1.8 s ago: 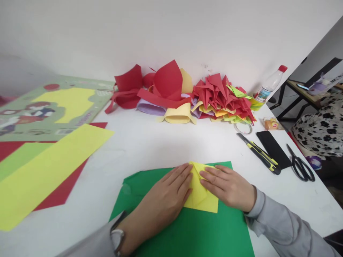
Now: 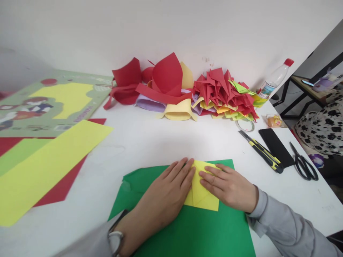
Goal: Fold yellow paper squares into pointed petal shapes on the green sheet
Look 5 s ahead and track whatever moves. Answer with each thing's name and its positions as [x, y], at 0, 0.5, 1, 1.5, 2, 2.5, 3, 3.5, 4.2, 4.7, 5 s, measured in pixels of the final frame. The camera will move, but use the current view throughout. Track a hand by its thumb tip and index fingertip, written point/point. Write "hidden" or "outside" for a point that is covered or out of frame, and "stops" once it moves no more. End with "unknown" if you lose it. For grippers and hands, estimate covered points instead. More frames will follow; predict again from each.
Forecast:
left hand: [185, 185]/[195, 170] [179, 185]/[194, 170] [188, 183]/[195, 170] [189, 182]/[195, 170] [187, 183]/[195, 170] [183, 186]/[196, 173] [195, 190]/[199, 173] [196, 192]/[203, 179] stops
right hand: [210, 189]/[199, 183] [210, 188]/[200, 182] [211, 188]/[201, 183] [211, 191]/[204, 186] [211, 192]/[206, 188] [210, 191]/[206, 188] [211, 190]/[207, 188] [211, 190]/[207, 189] [212, 190]/[206, 189] [210, 192]/[208, 192] [209, 194]/[208, 193]

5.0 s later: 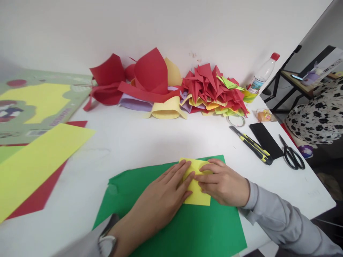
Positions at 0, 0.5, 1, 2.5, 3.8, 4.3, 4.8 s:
right hand: [200, 190]/[200, 190] [197, 195]/[195, 181] [200, 186]/[195, 181] [190, 211]/[192, 177] [204, 216]/[214, 196] [205, 193]/[212, 188] [202, 187]/[200, 184]

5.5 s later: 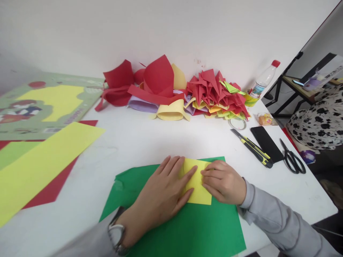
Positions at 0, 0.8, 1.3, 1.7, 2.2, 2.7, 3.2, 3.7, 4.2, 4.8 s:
folded yellow paper square: [195, 181] [195, 181] [195, 181] [195, 181] [195, 181] [194, 181] [194, 183] [198, 201] [197, 207] [195, 207]
left hand: [190, 187]/[197, 169] [189, 183]/[188, 164] [189, 184]/[188, 164] [194, 190]/[189, 165] [198, 192]/[190, 164] [188, 173]/[184, 160] [193, 165]/[183, 157] [199, 177]/[189, 167] [197, 179]/[196, 175] [199, 181]/[198, 168]
right hand: [203, 184]/[201, 183] [203, 184]/[200, 182] [203, 187]/[200, 183] [203, 187]/[200, 184] [195, 188]/[201, 184] [195, 188]/[201, 184] [195, 188]/[201, 185] [200, 178]/[199, 177] [194, 188]/[203, 194] [190, 192]/[201, 194]

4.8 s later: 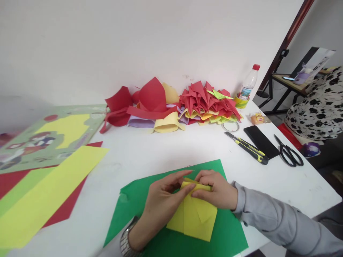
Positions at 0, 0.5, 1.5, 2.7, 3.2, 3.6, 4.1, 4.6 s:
folded yellow paper square: [193, 210] [191, 207] [189, 201] [186, 189] [182, 189] [184, 191] [189, 193] [186, 191]
left hand: [195, 185]/[193, 173] [191, 182]/[190, 171] [187, 181]/[183, 166] [179, 173]/[171, 162] [177, 173]/[171, 163] [183, 179]/[177, 165] [192, 184]/[185, 168] [189, 181]/[182, 163]
right hand: [188, 196]/[199, 198] [186, 202]/[200, 198] [189, 208]/[197, 198] [198, 179]/[206, 193] [197, 182]/[208, 188] [194, 186]/[206, 190] unknown

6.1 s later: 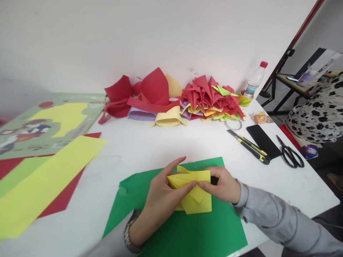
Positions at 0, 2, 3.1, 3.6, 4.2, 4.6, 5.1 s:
folded yellow paper square: [191, 190] [192, 183] [190, 180] [191, 182] [192, 178] [197, 168] [197, 177]
left hand: [197, 179]/[186, 158] [173, 162]/[172, 156] [186, 171]/[175, 152] [191, 175]/[181, 159] [186, 175]/[177, 162] [197, 181]/[191, 182] [195, 181]/[195, 182]

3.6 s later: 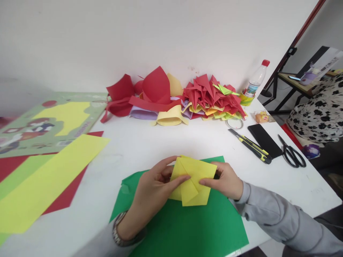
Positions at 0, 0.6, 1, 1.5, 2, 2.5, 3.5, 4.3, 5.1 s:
folded yellow paper square: [192, 181] [193, 176] [198, 167] [198, 176] [195, 187] [196, 188] [193, 186] [195, 178] [199, 169]
left hand: [192, 174]/[183, 158] [187, 173]/[178, 161] [199, 179]/[192, 181] [196, 179]/[196, 181] [192, 179]/[193, 178] [186, 170]/[178, 188] [192, 175]/[191, 177] [194, 176]/[190, 182] [200, 186]/[191, 197]
right hand: [198, 184]/[200, 177] [195, 189]/[193, 178] [202, 177]/[198, 167] [201, 188]/[195, 171] [199, 198]/[191, 178] [199, 200]/[190, 179] [198, 191]/[192, 182] [200, 186]/[193, 177] [203, 176]/[199, 169]

